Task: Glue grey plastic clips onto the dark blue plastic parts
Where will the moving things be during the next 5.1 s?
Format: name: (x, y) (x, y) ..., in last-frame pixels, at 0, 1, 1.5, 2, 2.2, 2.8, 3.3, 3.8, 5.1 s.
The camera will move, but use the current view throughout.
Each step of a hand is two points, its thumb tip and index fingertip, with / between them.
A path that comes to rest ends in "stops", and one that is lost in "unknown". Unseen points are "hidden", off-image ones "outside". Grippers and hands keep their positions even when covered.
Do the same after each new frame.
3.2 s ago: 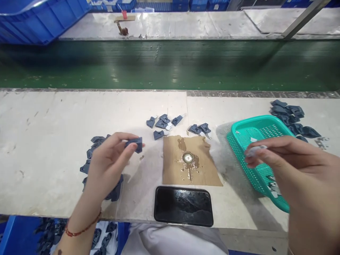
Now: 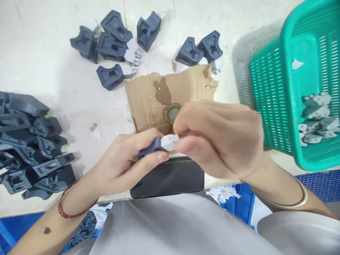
dark blue plastic part: (150, 148) (103, 135) (94, 95) (78, 88) stops
grey plastic clip: (169, 142) (113, 138) (100, 94) stops
dark blue plastic part: hidden hidden hidden hidden (17, 113) (30, 108) (131, 109) (119, 115) (151, 142)
grey plastic clip: hidden hidden hidden hidden (202, 119) (181, 108) (184, 107) (177, 115) (171, 130)
left hand: (167, 150)/(152, 160) (128, 130)/(119, 154) (114, 95)/(96, 89) (24, 117)/(15, 102) (28, 114)/(24, 105) (57, 112)/(23, 84) (137, 108)/(141, 85) (126, 110)/(128, 95) (157, 142)/(151, 148)
right hand: (165, 134)/(180, 148) (314, 108)/(291, 109) (280, 126)/(290, 131) unknown

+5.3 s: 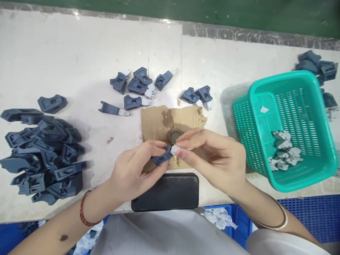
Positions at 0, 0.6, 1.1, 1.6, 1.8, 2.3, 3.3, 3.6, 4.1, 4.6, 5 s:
dark blue plastic part: (162, 156) (162, 148) (159, 151) (142, 142) (134, 138) (135, 149) (109, 93) stops
grey plastic clip: (175, 149) (179, 146) (175, 149) (154, 143) (145, 140) (145, 152) (120, 103) stops
dark blue plastic part: (52, 103) (52, 103) (52, 103) (52, 103) (52, 103) (52, 103) (52, 103) (52, 103) (50, 104) (34, 102) (152, 155)
grey plastic clip: hidden hidden hidden hidden hidden hidden (283, 134) (213, 147) (191, 134) (179, 143) (188, 138)
left hand: (163, 157)/(161, 161) (170, 154)/(169, 144) (166, 153)/(167, 148) unknown
right hand: (173, 151)/(180, 156) (175, 150)/(178, 151) (174, 151)/(171, 153) (272, 154)/(269, 154) (269, 155)/(263, 157) (276, 145)/(267, 140) (298, 139)/(289, 125) (219, 151)/(219, 152) (190, 137)/(195, 141) (181, 147)/(188, 158) (188, 137)/(195, 145)

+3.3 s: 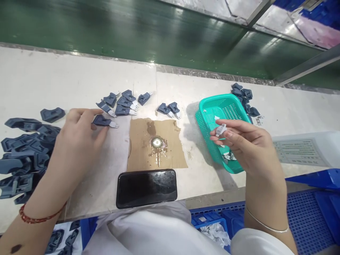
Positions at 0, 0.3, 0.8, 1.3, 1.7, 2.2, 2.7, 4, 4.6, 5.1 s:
dark blue plastic part: (53, 115) (53, 115) (53, 115) (59, 107) (135, 150) (141, 154) (141, 156) (137, 160) (162, 114) (163, 117)
grey plastic clip: (220, 130) (177, 140) (166, 136) (158, 144) (164, 139) (152, 144) (147, 147) (147, 155) (171, 115) (173, 119)
left hand: (103, 128)/(102, 115) (69, 132)/(62, 118) (64, 116)/(55, 105) (80, 123)/(76, 107) (140, 154)/(142, 147) (143, 158)/(146, 154) (144, 159)/(146, 154) (142, 162)/(146, 159) (65, 134)/(66, 125) unknown
right hand: (220, 129)/(217, 123) (174, 136)/(176, 138) (163, 135)/(167, 138) (158, 144)/(164, 152) (161, 135)/(167, 141) (150, 138)/(160, 146) (144, 141)/(152, 150) (145, 153)/(155, 163) (174, 115)/(172, 120) (227, 140)/(224, 137)

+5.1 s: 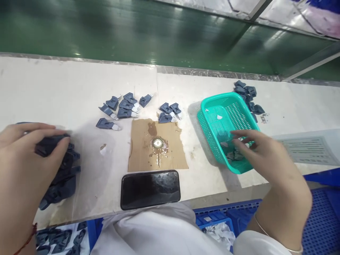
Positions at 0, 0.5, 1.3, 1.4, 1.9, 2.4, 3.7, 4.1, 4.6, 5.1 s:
dark blue plastic part: hidden (104, 148) (136, 156) (137, 156) (135, 154) (139, 152) (142, 158) (140, 158) (139, 161) (128, 168)
grey plastic clip: hidden (227, 137) (157, 138) (156, 141) (155, 143) (160, 138) (144, 150) (147, 152) (146, 155) (141, 168)
right hand: (230, 140)/(227, 137) (225, 138)/(224, 132) (154, 136)/(168, 142) (154, 138)/(166, 145) (156, 141)/(167, 151) (157, 130)/(167, 138) (142, 150)/(155, 157) (148, 149)/(159, 158) (144, 153)/(156, 161) (169, 152)/(173, 163)

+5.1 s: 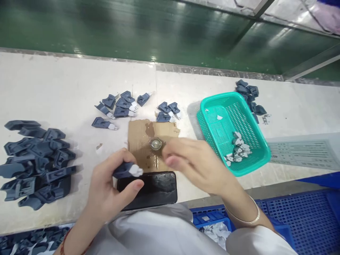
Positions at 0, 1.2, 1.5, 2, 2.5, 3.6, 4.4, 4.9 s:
dark blue plastic part: (123, 170) (127, 119) stops
grey plastic clip: (136, 171) (136, 118) stops
dark blue plastic part: hidden hidden (51, 142) (56, 136) (100, 150) (131, 161) (135, 158) (135, 159)
grey plastic clip: hidden (235, 137) (199, 124) (161, 133) (158, 139) (159, 142) (146, 151) (145, 154)
left hand: (141, 170)/(133, 173) (77, 136)/(62, 123) (68, 139)/(56, 123) (64, 133)/(70, 128) (96, 141)/(103, 136) (137, 160)/(126, 164) (141, 161)/(141, 153) (141, 161)/(141, 155)
right hand: (165, 155)/(170, 166) (231, 135)/(231, 131) (192, 128)/(195, 118) (156, 138)/(156, 133) (157, 141)/(153, 140) (158, 144)/(156, 144) (144, 151)/(139, 151) (143, 153)/(138, 154)

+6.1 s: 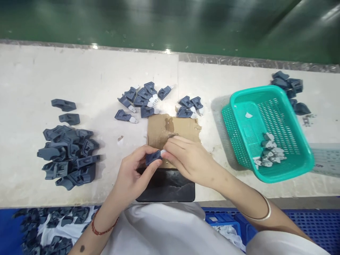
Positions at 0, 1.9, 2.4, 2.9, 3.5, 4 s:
dark blue plastic part: (154, 157) (126, 123) stops
grey plastic clip: (163, 153) (137, 122) stops
dark blue plastic part: hidden (86, 145) (85, 135) (129, 150) (149, 156) (151, 155)
grey plastic clip: hidden (259, 143) (215, 142) (196, 132) (180, 135) (178, 139)
left hand: (158, 158)/(160, 156) (98, 141)/(90, 128) (96, 133)/(95, 128) (134, 154)/(131, 139) (152, 157)/(151, 150) (158, 157)/(153, 155)
right hand: (159, 153)/(168, 161) (256, 142)/(255, 139) (215, 138)/(214, 141) (196, 129)/(195, 130) (178, 131)/(181, 135) (176, 136)/(180, 141)

